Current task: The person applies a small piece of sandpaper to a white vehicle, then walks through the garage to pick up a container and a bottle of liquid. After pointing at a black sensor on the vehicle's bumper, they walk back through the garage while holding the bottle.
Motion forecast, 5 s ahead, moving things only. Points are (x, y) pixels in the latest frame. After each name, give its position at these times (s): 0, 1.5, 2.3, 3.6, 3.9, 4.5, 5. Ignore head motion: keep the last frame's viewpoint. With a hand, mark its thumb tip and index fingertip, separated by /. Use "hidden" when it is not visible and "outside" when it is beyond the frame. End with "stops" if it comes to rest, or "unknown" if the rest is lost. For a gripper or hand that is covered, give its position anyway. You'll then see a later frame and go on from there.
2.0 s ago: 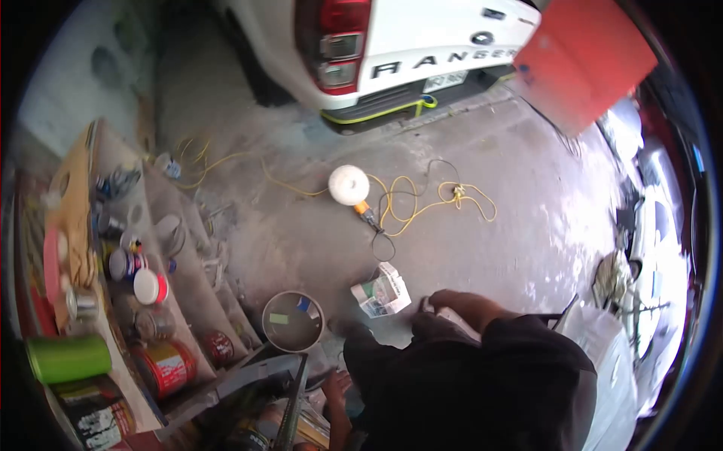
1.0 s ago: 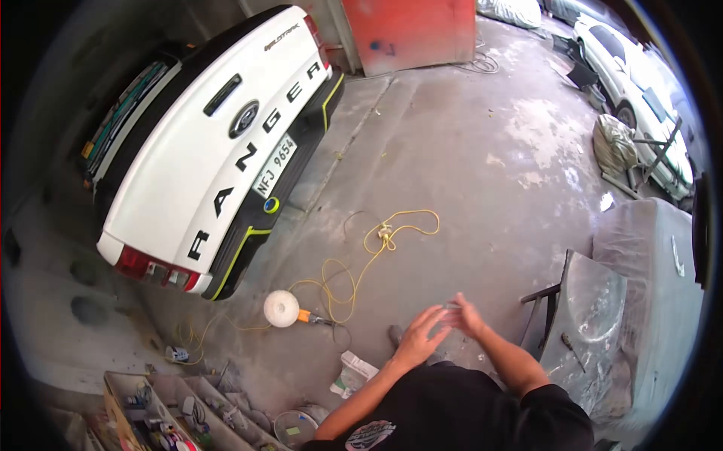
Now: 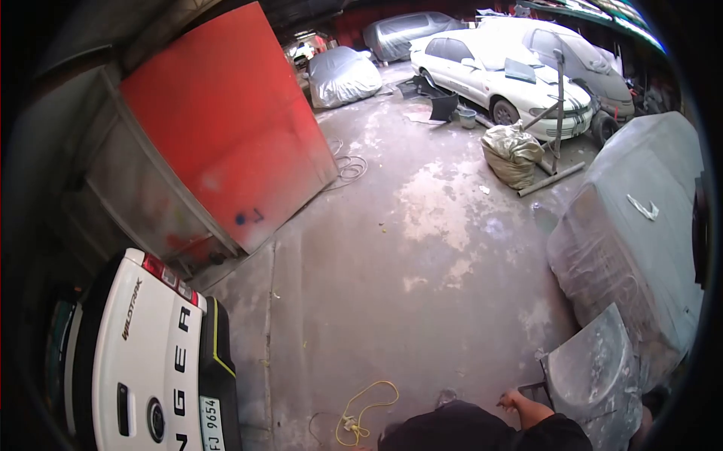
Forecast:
left hand: (374, 440)/(373, 440) (369, 174)/(370, 177) (353, 122)/(353, 124) (327, 86)/(329, 87) (324, 97)/(324, 99) (307, 92)/(307, 94) (301, 98)/(302, 100)
right hand: (495, 404)/(498, 402) (404, 127)/(405, 127) (395, 120)/(397, 122) (335, 77)/(335, 80) (335, 83)/(336, 84) (334, 92)/(335, 92) (307, 88)/(306, 89)

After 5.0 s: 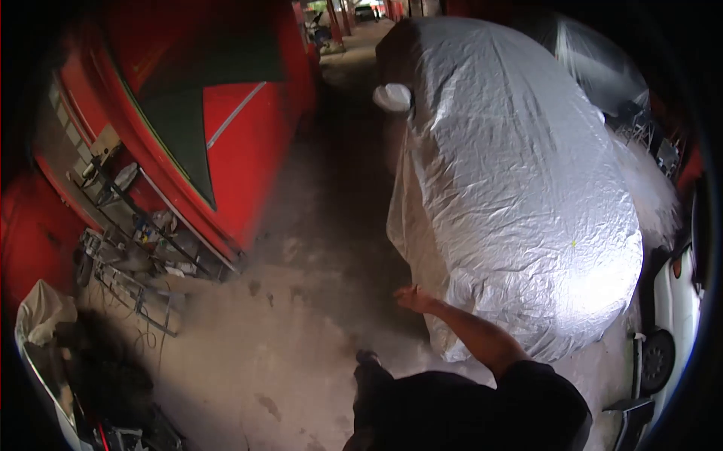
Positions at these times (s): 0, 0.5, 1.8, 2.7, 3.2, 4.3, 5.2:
left hand: (346, 405)/(346, 405) (295, 212)/(296, 215) (303, 106)/(303, 108) (328, 67)/(329, 69) (336, 69)/(336, 70) (350, 53)/(349, 54) (363, 41)/(363, 42)
right hand: (398, 296)/(394, 292) (410, 269)/(413, 272) (350, 117)/(352, 119) (359, 87)/(360, 89) (364, 56)/(365, 57) (368, 44)/(369, 45) (380, 45)/(380, 45)

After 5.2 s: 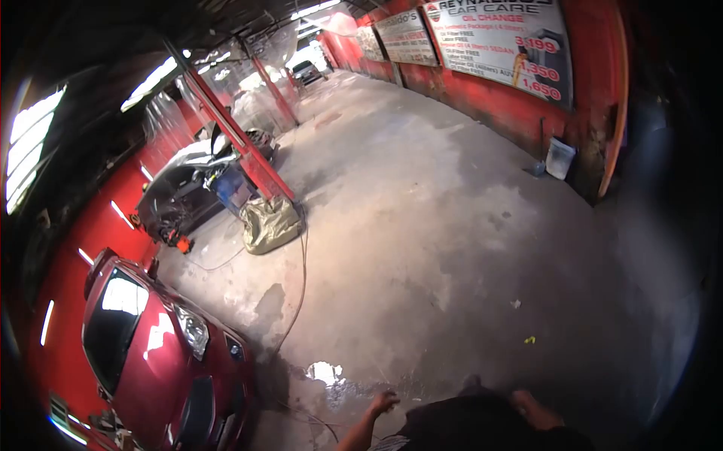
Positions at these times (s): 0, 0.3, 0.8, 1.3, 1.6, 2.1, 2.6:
left hand: (399, 396)/(395, 391) (387, 360)/(386, 359) (358, 199)/(357, 199) (364, 180)/(364, 183) (360, 164)/(359, 167) (345, 120)/(345, 122) (345, 129)/(346, 130)
right hand: (510, 400)/(511, 403) (457, 261)/(459, 260) (444, 218)/(445, 221) (414, 150)/(416, 149) (390, 134)/(391, 133) (387, 125)/(389, 127) (361, 100)/(361, 101)

